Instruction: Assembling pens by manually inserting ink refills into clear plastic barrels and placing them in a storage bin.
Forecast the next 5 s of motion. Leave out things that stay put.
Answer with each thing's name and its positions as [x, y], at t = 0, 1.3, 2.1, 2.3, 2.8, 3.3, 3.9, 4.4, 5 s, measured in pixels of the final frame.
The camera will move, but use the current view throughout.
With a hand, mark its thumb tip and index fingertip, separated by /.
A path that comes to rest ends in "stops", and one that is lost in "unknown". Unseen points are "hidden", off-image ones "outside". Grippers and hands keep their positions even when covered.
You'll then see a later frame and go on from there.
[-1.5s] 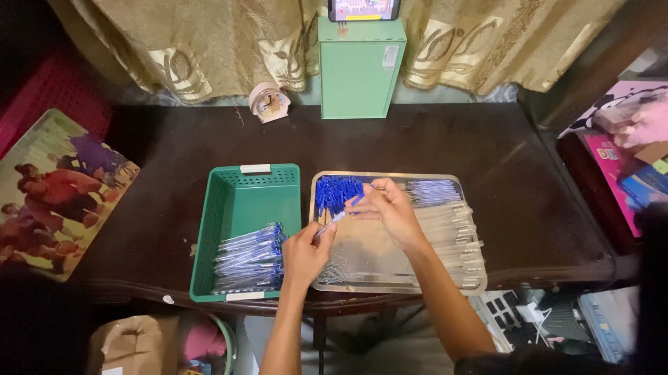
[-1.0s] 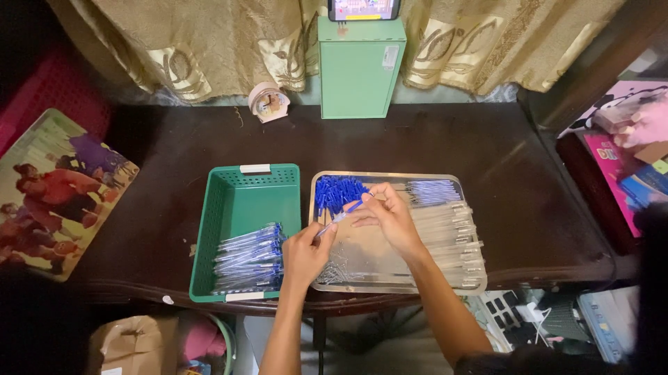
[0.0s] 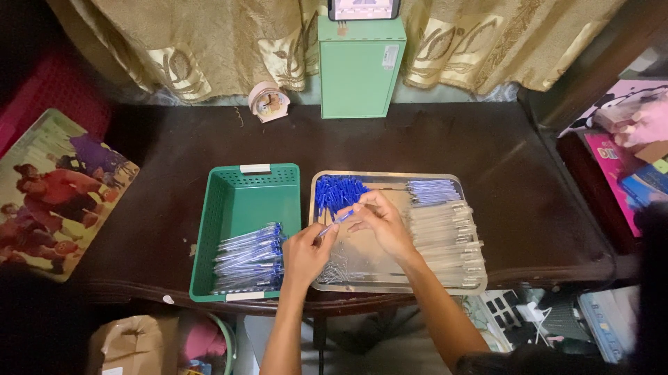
clear pen barrel: [327, 228] [324, 230] [324, 229] [326, 228] [259, 233] [247, 241] [246, 244] hidden hidden
blue pen plunger: [348, 215] [339, 218] [343, 219] [347, 220] [285, 227] hidden hidden hidden hidden
left hand: [336, 228]/[326, 241] [334, 225]/[324, 242] [336, 226]/[331, 225] [340, 225]/[343, 219] [269, 236]/[276, 232] [257, 251]/[263, 251] [247, 263]/[254, 254] [347, 245]/[355, 240] [431, 248]/[431, 237]
right hand: [355, 204]/[359, 203] [345, 219]/[341, 203] [349, 217]/[342, 211] [353, 220]/[345, 213] [386, 226]/[378, 218] [416, 223]/[409, 216] [433, 230]/[426, 223] [438, 229]/[432, 224] [454, 228]/[448, 223]

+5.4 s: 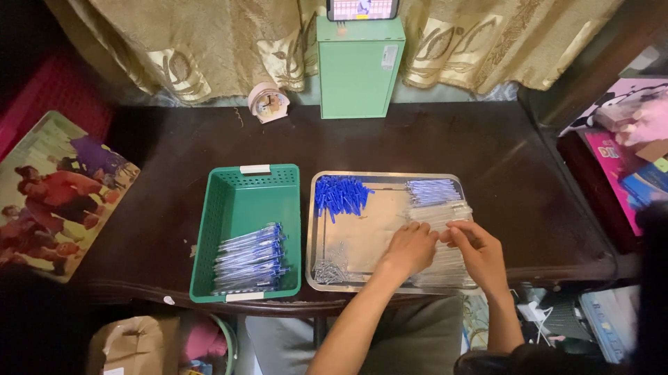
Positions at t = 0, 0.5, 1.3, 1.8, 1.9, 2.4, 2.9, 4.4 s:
clear pen barrel: hidden hidden [387, 223] [325, 224] [321, 227] stops
left hand: [430, 246]/[430, 240] [427, 248]/[434, 237] [366, 249]/[380, 230] [320, 236]/[323, 234] [315, 234]/[321, 236] [332, 235]/[324, 229] [330, 234]/[328, 223] [330, 234]/[331, 226]
right hand: [450, 230]/[445, 224] [455, 233]/[451, 227] [438, 236]/[433, 232] [370, 269]/[360, 258] [360, 271]/[349, 257] [349, 276]/[339, 258] [342, 277]/[340, 269] [346, 278]/[344, 271]

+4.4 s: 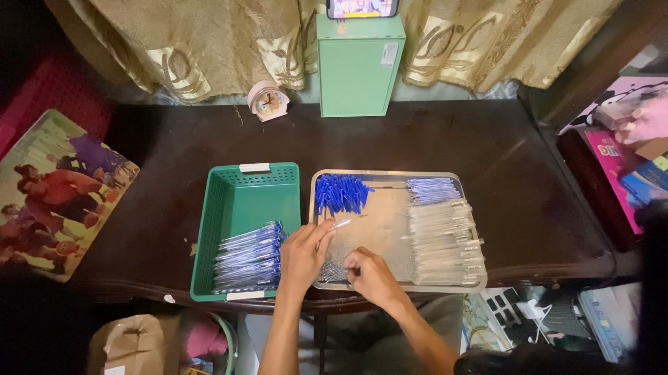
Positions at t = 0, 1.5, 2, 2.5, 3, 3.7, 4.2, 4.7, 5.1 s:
small metal spring: hidden hidden [364, 258] [361, 223] [358, 228] hidden hidden hidden hidden
left hand: [334, 232]/[335, 224] [334, 232]/[335, 226] [335, 234]/[335, 226] [337, 237]/[340, 231] stops
right hand: [349, 276]/[348, 269] [367, 282]/[365, 274] [368, 263]/[366, 261] [367, 230]/[361, 226] [362, 233]/[358, 224] [366, 232]/[353, 214] [403, 192]/[392, 183] [440, 186]/[438, 180] [439, 187]/[435, 184]

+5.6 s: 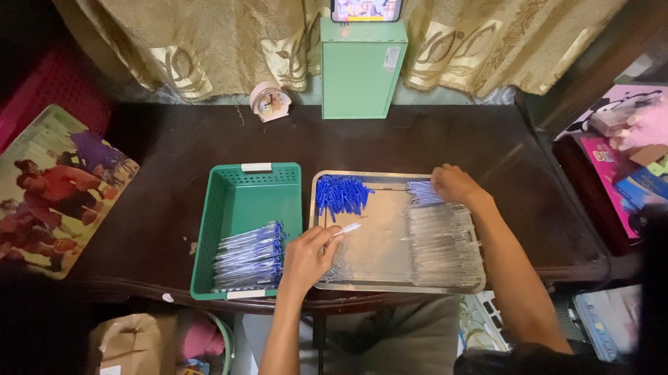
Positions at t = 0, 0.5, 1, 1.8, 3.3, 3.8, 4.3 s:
clear pen barrel: [336, 233] [336, 233] [333, 231] [338, 232] [376, 216] [380, 208] [381, 204]
thin ink refill: hidden [401, 192] [385, 211] [372, 221] [385, 215] [393, 207] [394, 204]
right hand: [439, 190]/[435, 187] [406, 198]/[405, 193] [389, 216]/[384, 212] [378, 227]/[371, 221] [394, 219]/[391, 210] [405, 213]/[402, 207] [406, 209]/[404, 204]

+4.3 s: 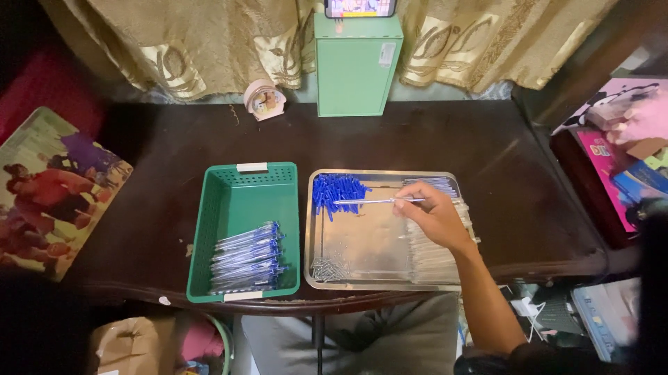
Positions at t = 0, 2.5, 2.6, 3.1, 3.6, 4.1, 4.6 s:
clear pen barrel: [376, 201] [422, 198] [426, 200] [428, 205] [390, 247] [329, 237] [320, 227]
thin ink refill: [388, 201] [430, 198] [433, 199] [435, 204] [397, 245] hidden hidden
left hand: [90, 368]/[116, 357] [99, 357]/[102, 349] unknown
right hand: [401, 206]/[398, 201] [444, 198]/[441, 194] [448, 198]/[446, 195] [452, 204]/[449, 201] [411, 248]/[417, 237] [372, 246]/[382, 219] [366, 192]/[363, 188]

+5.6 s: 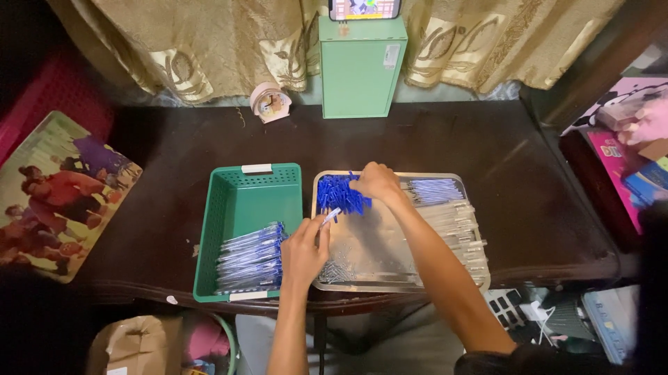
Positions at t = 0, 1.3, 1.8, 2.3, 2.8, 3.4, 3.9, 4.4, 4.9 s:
clear pen barrel: [323, 223] [328, 227] [329, 226] [330, 227] [330, 226] [329, 227] [328, 228] [328, 230] [310, 238]
blue pen plunger: hidden [364, 193] [352, 206] [353, 209] [355, 209] [344, 217] [341, 220] [342, 222] [331, 234]
left hand: [327, 224]/[327, 221] [334, 228]/[333, 224] [336, 228]/[334, 224] [336, 228]/[333, 223] [337, 229]/[334, 223] [336, 230]/[334, 225] [335, 229]/[332, 228] [337, 230]/[334, 229] [319, 240]/[324, 236]
right hand: [352, 185]/[362, 189] [364, 200]/[369, 181] [355, 204]/[367, 186] [355, 207]/[368, 192] [353, 212]/[366, 197] [351, 215]/[352, 205] [344, 223]/[347, 210] [345, 222]/[346, 212] [357, 228]/[354, 220]

